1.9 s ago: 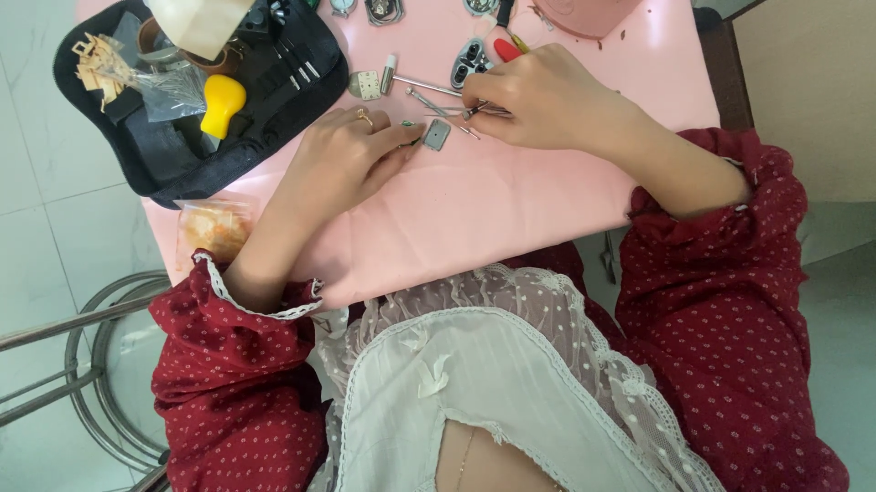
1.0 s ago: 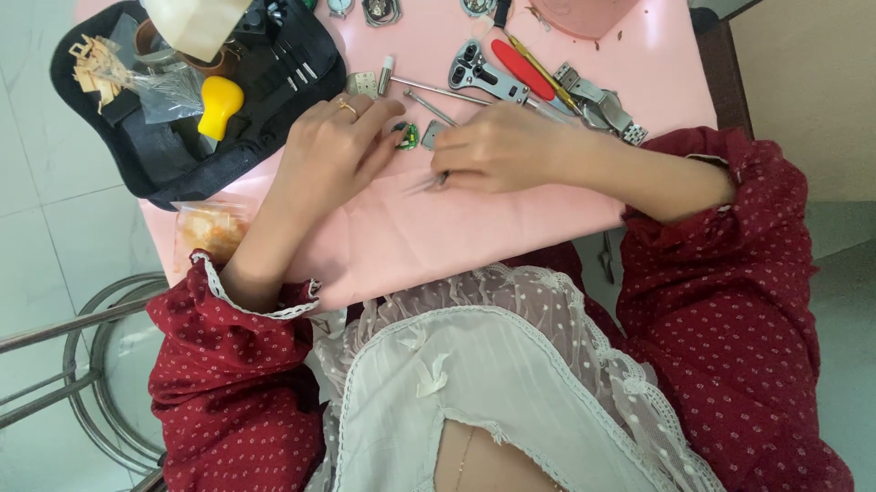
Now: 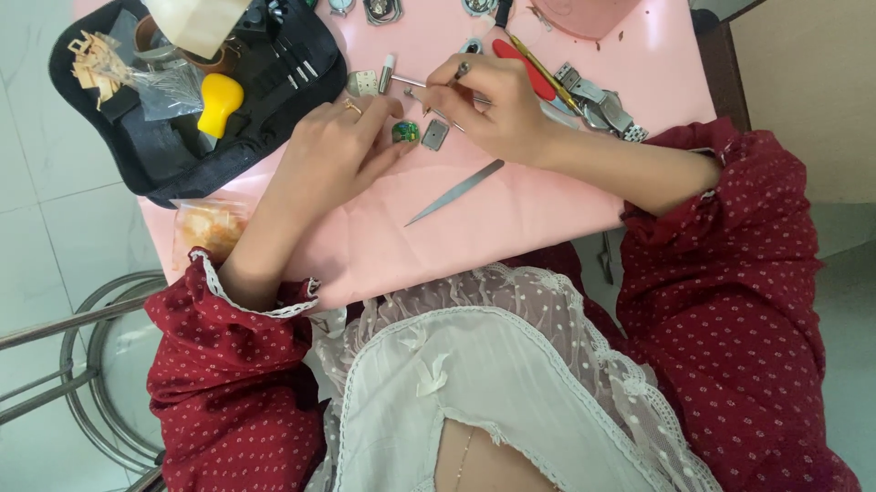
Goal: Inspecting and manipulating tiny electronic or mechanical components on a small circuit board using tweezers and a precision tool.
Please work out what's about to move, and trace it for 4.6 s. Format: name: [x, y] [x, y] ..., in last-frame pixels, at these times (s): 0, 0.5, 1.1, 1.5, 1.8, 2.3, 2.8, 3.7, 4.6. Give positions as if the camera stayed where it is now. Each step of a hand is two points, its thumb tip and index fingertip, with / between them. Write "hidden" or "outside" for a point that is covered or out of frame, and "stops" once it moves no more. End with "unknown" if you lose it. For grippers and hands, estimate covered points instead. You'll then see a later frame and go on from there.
thin precision screwdriver with dark cap: [449, 86] [433, 110] [436, 107] [437, 106] [434, 105] stops
left hand: [408, 139]/[391, 121] [410, 144]/[396, 121] [411, 142]/[399, 125] [411, 144]/[398, 122] [411, 143]/[402, 122] [410, 144]/[402, 121] [411, 147]/[396, 118] [409, 146]/[396, 116] [409, 146]/[399, 98]
right hand: [422, 89]/[434, 100] [414, 118]/[422, 117] [425, 104]/[429, 106] [423, 102]/[426, 108] [420, 99]/[427, 105] [422, 98]/[425, 103] [417, 109]/[425, 110] [415, 110]/[429, 108] [411, 114]/[416, 106]

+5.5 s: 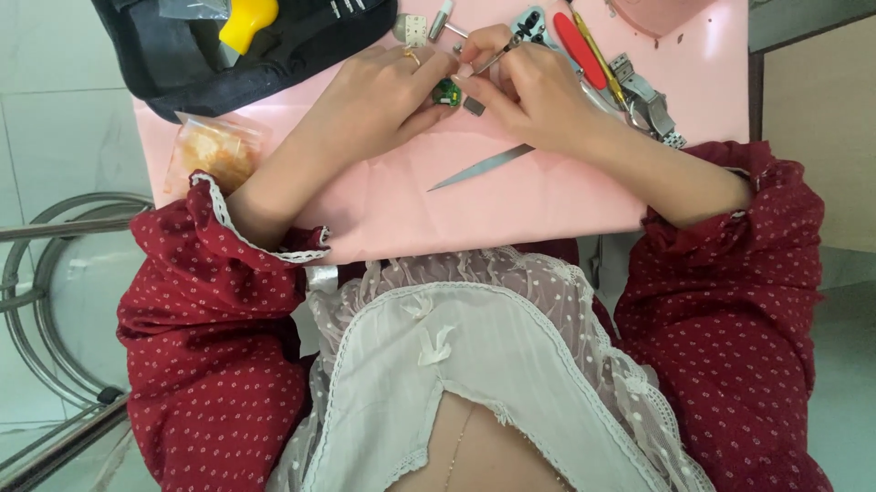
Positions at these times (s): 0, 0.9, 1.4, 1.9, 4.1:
thin precision screwdriver with dark cap: [487, 64] [478, 151] stops
right hand: [463, 80]/[471, 58] [461, 168]/[486, 142] unknown

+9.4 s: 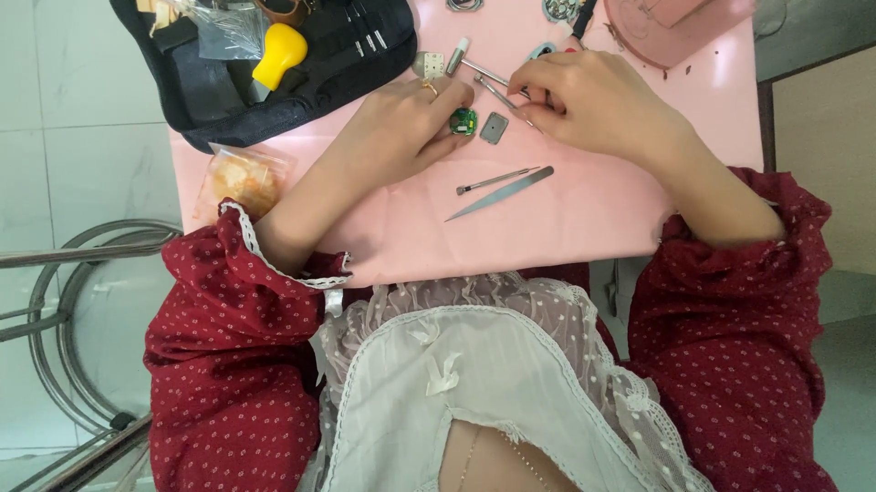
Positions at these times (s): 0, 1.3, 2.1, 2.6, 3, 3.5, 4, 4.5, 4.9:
silver precision screwdriver: [505, 102] [510, 55] [504, 69] [497, 77] [492, 83] stops
right hand: [527, 106]/[518, 98] [502, 59]/[522, 68] [492, 72]/[511, 83] [491, 78]/[504, 87] [489, 84]/[495, 93] [486, 83]/[495, 95] [487, 83]/[494, 93] [486, 85]/[491, 92] [484, 86]/[490, 87]

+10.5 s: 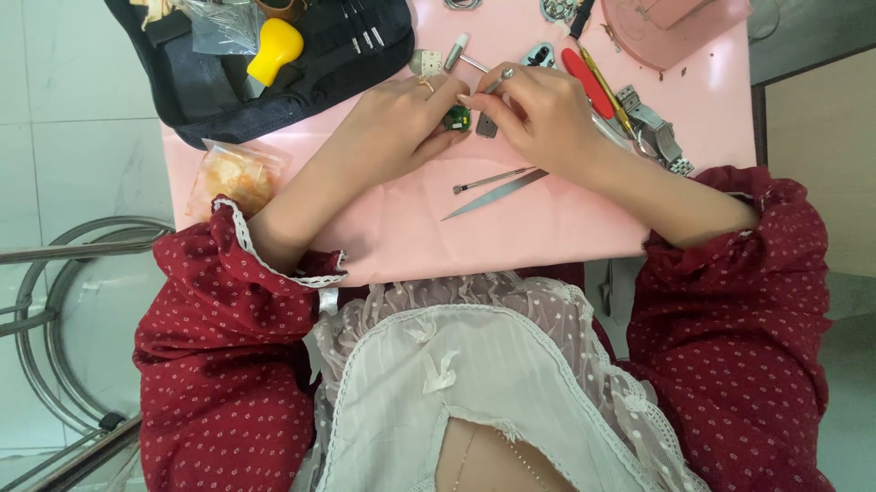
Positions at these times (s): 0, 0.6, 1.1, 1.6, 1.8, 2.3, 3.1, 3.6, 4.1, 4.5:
right hand: [470, 95]/[487, 94] [482, 87]/[494, 89] [480, 89]/[491, 96] [469, 95]/[487, 100] [467, 94]/[484, 98] [458, 92]/[494, 100] [459, 93]/[476, 85] [467, 94]/[505, 108] [474, 89]/[494, 95] [471, 88]/[483, 82]

